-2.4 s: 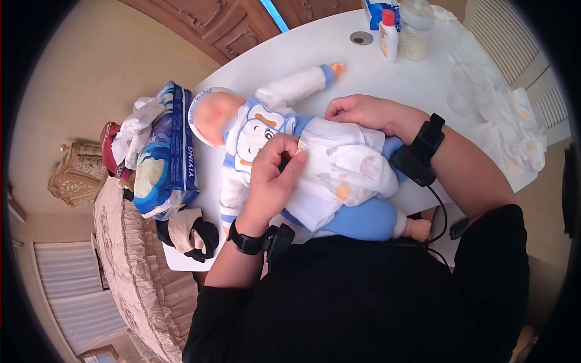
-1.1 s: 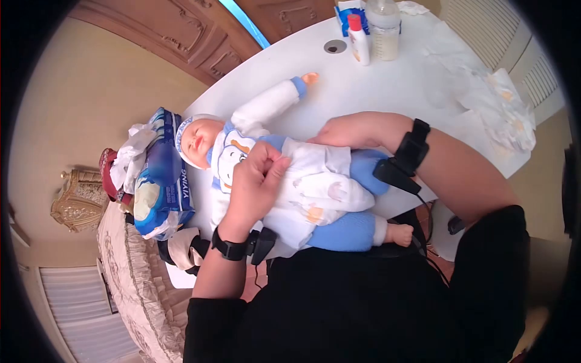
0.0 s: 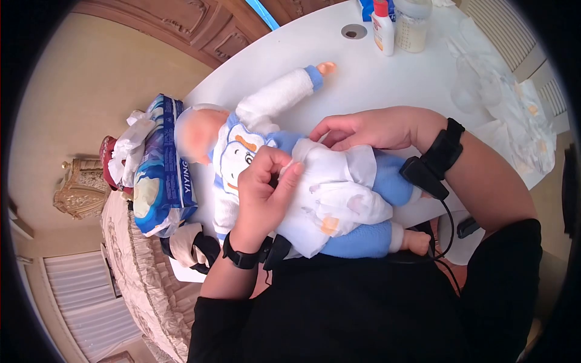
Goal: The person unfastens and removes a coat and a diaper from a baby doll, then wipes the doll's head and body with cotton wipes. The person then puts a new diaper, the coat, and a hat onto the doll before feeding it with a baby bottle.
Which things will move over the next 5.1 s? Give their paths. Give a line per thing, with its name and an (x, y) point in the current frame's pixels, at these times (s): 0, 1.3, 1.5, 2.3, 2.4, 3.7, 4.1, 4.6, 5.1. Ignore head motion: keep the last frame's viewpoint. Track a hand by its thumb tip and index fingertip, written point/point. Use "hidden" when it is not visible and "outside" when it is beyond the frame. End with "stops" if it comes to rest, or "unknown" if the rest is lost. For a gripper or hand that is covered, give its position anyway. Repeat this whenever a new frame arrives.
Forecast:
baby doll in blue and white outfit: (286, 168) (282, 151) (284, 149) (285, 154) (286, 155) (275, 179) (280, 170) (276, 160) (276, 160)
white printed diaper: (329, 192) (320, 189) (316, 185) (319, 190) (321, 190) (318, 196) (318, 195) (318, 183) (312, 189)
left hand: (297, 168)/(288, 171) (300, 180)/(300, 150) (298, 186)/(299, 165) (303, 191)/(283, 171) (302, 191)/(282, 169) (259, 160)/(257, 147) (271, 159)/(273, 149) (297, 182)/(285, 158) (278, 203)/(272, 202)
right hand: (330, 154)/(315, 152) (351, 214)/(342, 172) (350, 219)/(338, 189) (376, 215)/(368, 194) (367, 175)/(361, 171) (329, 156)/(316, 166) (329, 166)/(315, 166) (315, 126)/(322, 132) (330, 148)/(327, 144)

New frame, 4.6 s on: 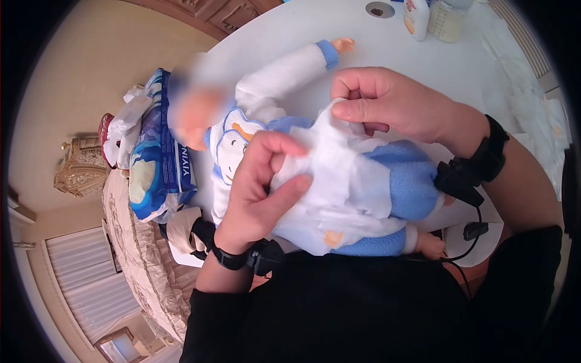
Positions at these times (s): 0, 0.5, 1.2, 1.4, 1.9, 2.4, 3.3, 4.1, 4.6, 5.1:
white printed diaper: (336, 186) (328, 191) (333, 195) (326, 202) (335, 202) (331, 224) (324, 248) (415, 238) (422, 239) (399, 221)
left hand: (311, 183)/(298, 153) (287, 205)/(281, 205) (294, 198)/(302, 192) (300, 197)/(311, 148) (294, 202)/(314, 188) (321, 185)/(328, 155) (301, 260)/(297, 193) (327, 238)/(357, 233) (313, 241)/(328, 236) (318, 245)/(329, 241)
right hand: (338, 116)/(345, 123) (354, 144)/(349, 137) (347, 141)/(360, 133) (349, 155)/(362, 146) (353, 133)/(359, 129) (334, 188)/(339, 182) (347, 249)/(314, 206) (444, 236)/(436, 236) (487, 251)/(464, 240) (406, 239)/(396, 218)

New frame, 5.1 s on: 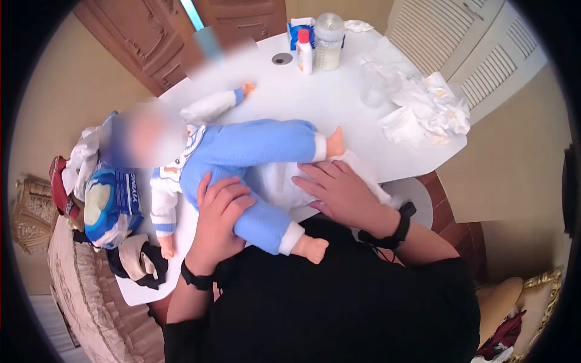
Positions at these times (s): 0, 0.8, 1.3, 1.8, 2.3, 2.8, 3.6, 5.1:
baby doll in blue and white outfit: (218, 159) (221, 159) (216, 158) (203, 162) (198, 167) (209, 158) (222, 150) (213, 154)
white printed diaper: (304, 184) (401, 195) (446, 62) (414, 84) (402, 91) stops
blue and white baby hat: (134, 133) (134, 133) (134, 133) (134, 133) (134, 133) (134, 133) (134, 133) (142, 96)
left hand: (248, 222)/(253, 203) (242, 218)/(251, 204) (241, 221)/(253, 207) (237, 228)/(253, 203) (170, 209)/(143, 193) (171, 186)/(150, 171) (134, 129)/(152, 134) (132, 121)/(155, 114)
right hand: (319, 203)/(301, 182) (446, 188)/(434, 169) (434, 87)/(439, 76) (413, 99)/(419, 91) (319, 138)/(309, 113) (247, 175)/(250, 140) (179, 70)/(193, 75) (167, 73)/(167, 100)

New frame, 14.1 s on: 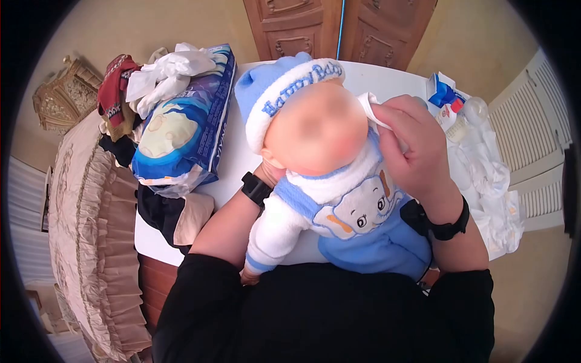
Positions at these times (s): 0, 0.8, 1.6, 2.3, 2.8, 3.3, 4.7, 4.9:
baby doll in blue and white outfit: hidden (347, 209) (349, 199) (349, 198) (328, 223) (337, 178) (354, 212) (352, 213)
blue and white baby hat: hidden (291, 89) (279, 67) (146, 130) (158, 217) (130, 223) (158, 221) (158, 221)
small white cotton wipe: (370, 109) (358, 67) (324, 47) (101, 80) hidden hidden (372, 113) (358, 97)
right hand: (387, 130)/(371, 104) (343, 36)/(325, 58) (287, 31)/(284, 39) (64, 95)/(75, 104) (169, 198)/(170, 188) (163, 244)/(160, 233) (379, 119)/(371, 107) (383, 106)/(374, 90)

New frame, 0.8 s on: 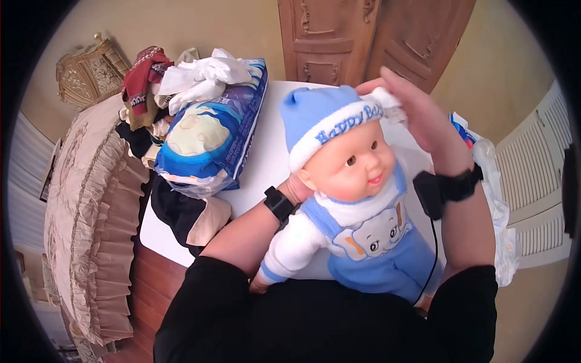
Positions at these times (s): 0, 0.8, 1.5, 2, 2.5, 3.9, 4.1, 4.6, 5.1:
baby doll in blue and white outfit: (363, 231) (365, 223) (364, 222) (343, 242) (355, 203) (368, 235) stops
blue and white baby hat: (329, 116) (316, 92) (198, 127) (174, 214) (150, 214) (181, 217) stops
small white cotton wipe: (390, 107) (360, 81) (180, 65) hidden hidden (396, 149) (389, 134) (392, 151) (404, 162)
left hand: (348, 145)/(365, 123) (324, 145)/(344, 136) (323, 135)/(352, 128) (295, 146)/(329, 141) (332, 132)/(366, 135) (343, 159)/(364, 141) (344, 152)/(364, 135) (341, 153)/(361, 139) (352, 168)/(362, 141)
right hand: (382, 77)/(363, 94) (329, 60)/(324, 67) (122, 66)/(129, 80) (190, 197)/(192, 187) (181, 241)/(179, 229) (401, 155)/(396, 143) (408, 145)/(402, 130) (412, 171)/(405, 159) (416, 175)/(411, 166)

